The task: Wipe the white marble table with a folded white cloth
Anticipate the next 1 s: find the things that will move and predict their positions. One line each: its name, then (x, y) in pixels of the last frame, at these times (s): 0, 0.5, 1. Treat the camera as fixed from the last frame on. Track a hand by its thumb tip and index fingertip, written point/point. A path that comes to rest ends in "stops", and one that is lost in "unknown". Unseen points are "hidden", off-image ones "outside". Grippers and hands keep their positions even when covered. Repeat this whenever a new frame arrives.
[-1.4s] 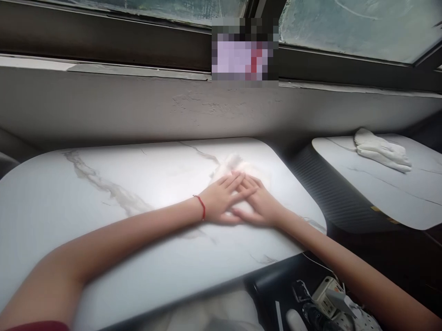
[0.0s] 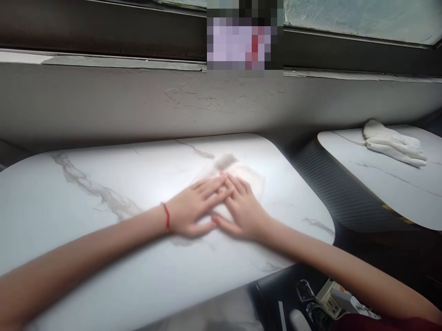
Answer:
folded white cloth: (230, 184) (224, 223) (238, 196)
left hand: (216, 223)/(236, 188) (212, 277)/(239, 238) (228, 249)/(246, 203)
right hand: (212, 216)/(213, 185) (211, 267)/(210, 222) (221, 230)/(220, 194)

